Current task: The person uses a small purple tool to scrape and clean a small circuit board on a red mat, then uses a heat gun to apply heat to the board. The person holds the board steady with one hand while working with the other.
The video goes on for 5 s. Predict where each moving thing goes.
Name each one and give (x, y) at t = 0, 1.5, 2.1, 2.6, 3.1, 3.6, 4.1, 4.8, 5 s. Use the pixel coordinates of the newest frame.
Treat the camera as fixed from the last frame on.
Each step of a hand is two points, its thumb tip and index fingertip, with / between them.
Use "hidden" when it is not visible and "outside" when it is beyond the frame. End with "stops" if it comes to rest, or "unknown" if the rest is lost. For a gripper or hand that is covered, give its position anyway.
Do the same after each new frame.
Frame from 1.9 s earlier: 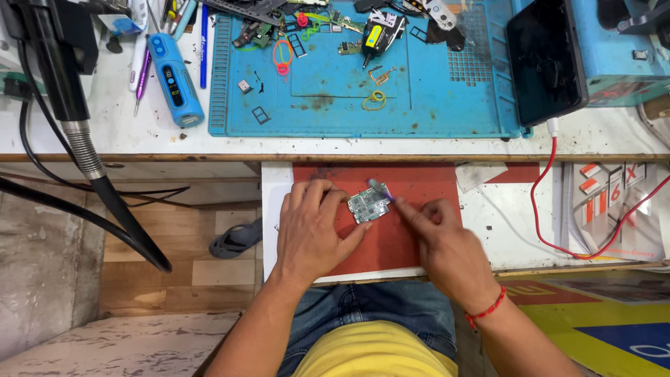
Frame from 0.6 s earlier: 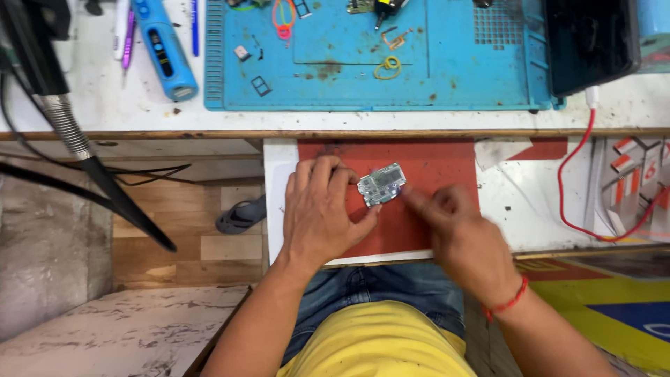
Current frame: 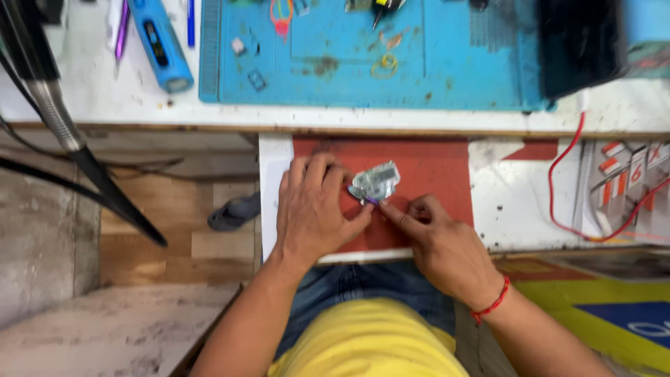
purple toothbrush: (371, 200) (374, 198) (393, 184) (378, 198) (372, 197) (380, 197) (392, 189) (403, 166) (399, 184)
right hand: (420, 231)/(383, 199) (422, 232)/(391, 202) (436, 220)/(405, 187) (424, 232)/(392, 199) (421, 226)/(384, 197) (430, 232)/(395, 197) (438, 230)/(403, 192) (441, 209)/(417, 176) (444, 221)/(409, 185)

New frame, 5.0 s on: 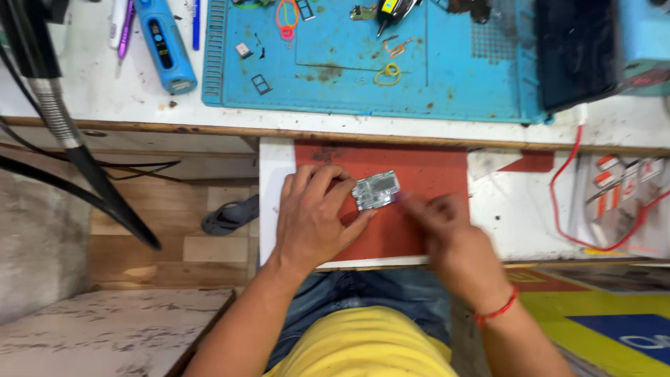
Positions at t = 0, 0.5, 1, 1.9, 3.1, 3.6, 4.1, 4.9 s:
purple toothbrush: (396, 196) (404, 186) (389, 188) (393, 182) (396, 185) (397, 185) (388, 191) (380, 202)
right hand: (440, 234)/(406, 197) (435, 221)/(411, 190) (427, 225)/(403, 191) (422, 222)/(403, 191) (429, 226)/(409, 192) (431, 225)/(409, 191) (426, 230)/(402, 193) (421, 240)/(391, 204)

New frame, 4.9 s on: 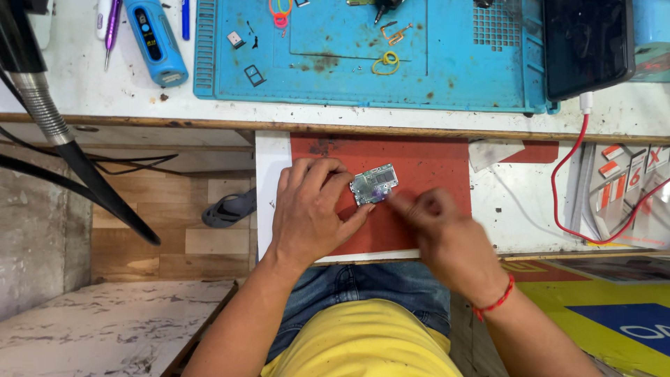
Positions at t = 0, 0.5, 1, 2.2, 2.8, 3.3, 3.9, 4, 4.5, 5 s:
purple toothbrush: (380, 193) (382, 191) (373, 190) (394, 190) (375, 207) (390, 193) (374, 203) (395, 184) (403, 174) (402, 174)
right hand: (423, 232)/(392, 195) (422, 229)/(396, 195) (414, 227)/(387, 194) (431, 229)/(405, 195) (421, 238)/(389, 206) (428, 227)/(403, 197) (419, 232)/(388, 204) (432, 220)/(405, 189) (434, 209)/(412, 179) (436, 216)/(413, 180)

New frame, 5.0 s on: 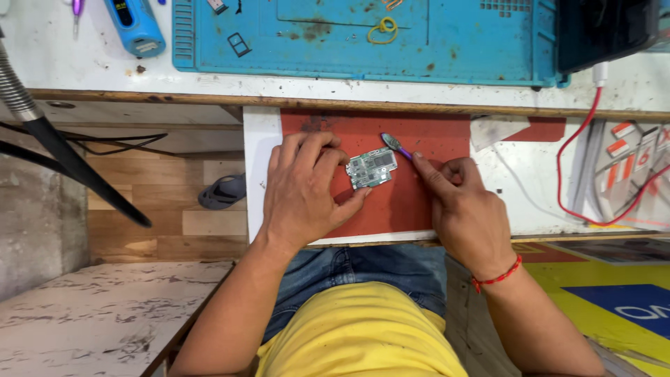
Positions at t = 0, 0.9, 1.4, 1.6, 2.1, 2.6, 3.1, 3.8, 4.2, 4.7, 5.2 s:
purple toothbrush: (403, 151) (383, 174) (397, 160) (377, 181) (391, 173) (390, 178) (399, 157) (391, 167) (371, 183) stops
right hand: (439, 196)/(415, 157) (431, 212)/(397, 176) (436, 204)/(408, 169) (424, 216)/(391, 185) (435, 211)/(405, 174) (428, 210)/(397, 173) (441, 198)/(415, 162) (429, 206)/(404, 174) (418, 215)/(387, 184) stops

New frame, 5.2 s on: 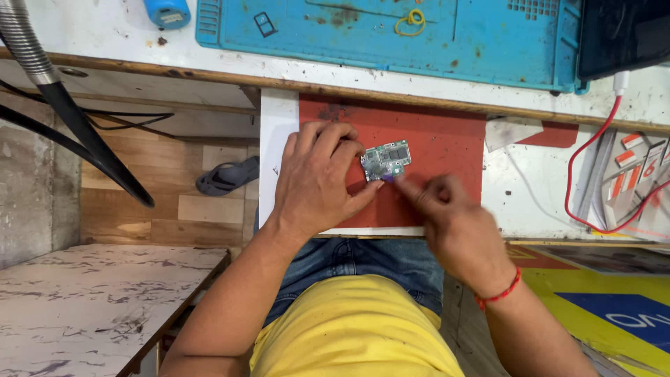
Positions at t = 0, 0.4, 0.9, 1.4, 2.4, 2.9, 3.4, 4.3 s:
purple toothbrush: (386, 177) (409, 157) (381, 176) (384, 170) (392, 183) (413, 167) (417, 174) (410, 174)
right hand: (430, 210)/(399, 177) (444, 200)/(422, 159) (426, 209)/(397, 177) (426, 206)/(397, 172) (438, 220)/(406, 182) (446, 207)/(426, 169) (454, 209)/(428, 171) (450, 213)/(424, 175)

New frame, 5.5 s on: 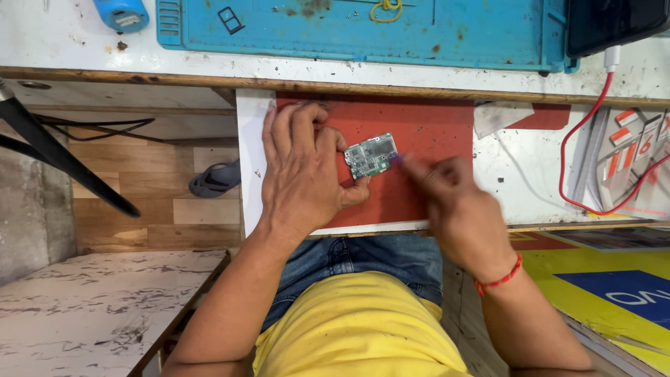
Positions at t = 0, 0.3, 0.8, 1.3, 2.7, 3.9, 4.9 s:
purple toothbrush: (394, 159) (407, 139) (402, 140) (394, 152) (375, 162) stops
right hand: (435, 199)/(405, 163) (439, 184)/(415, 148) (435, 186)/(414, 150) (430, 193)/(407, 155) (420, 198)/(387, 161) stops

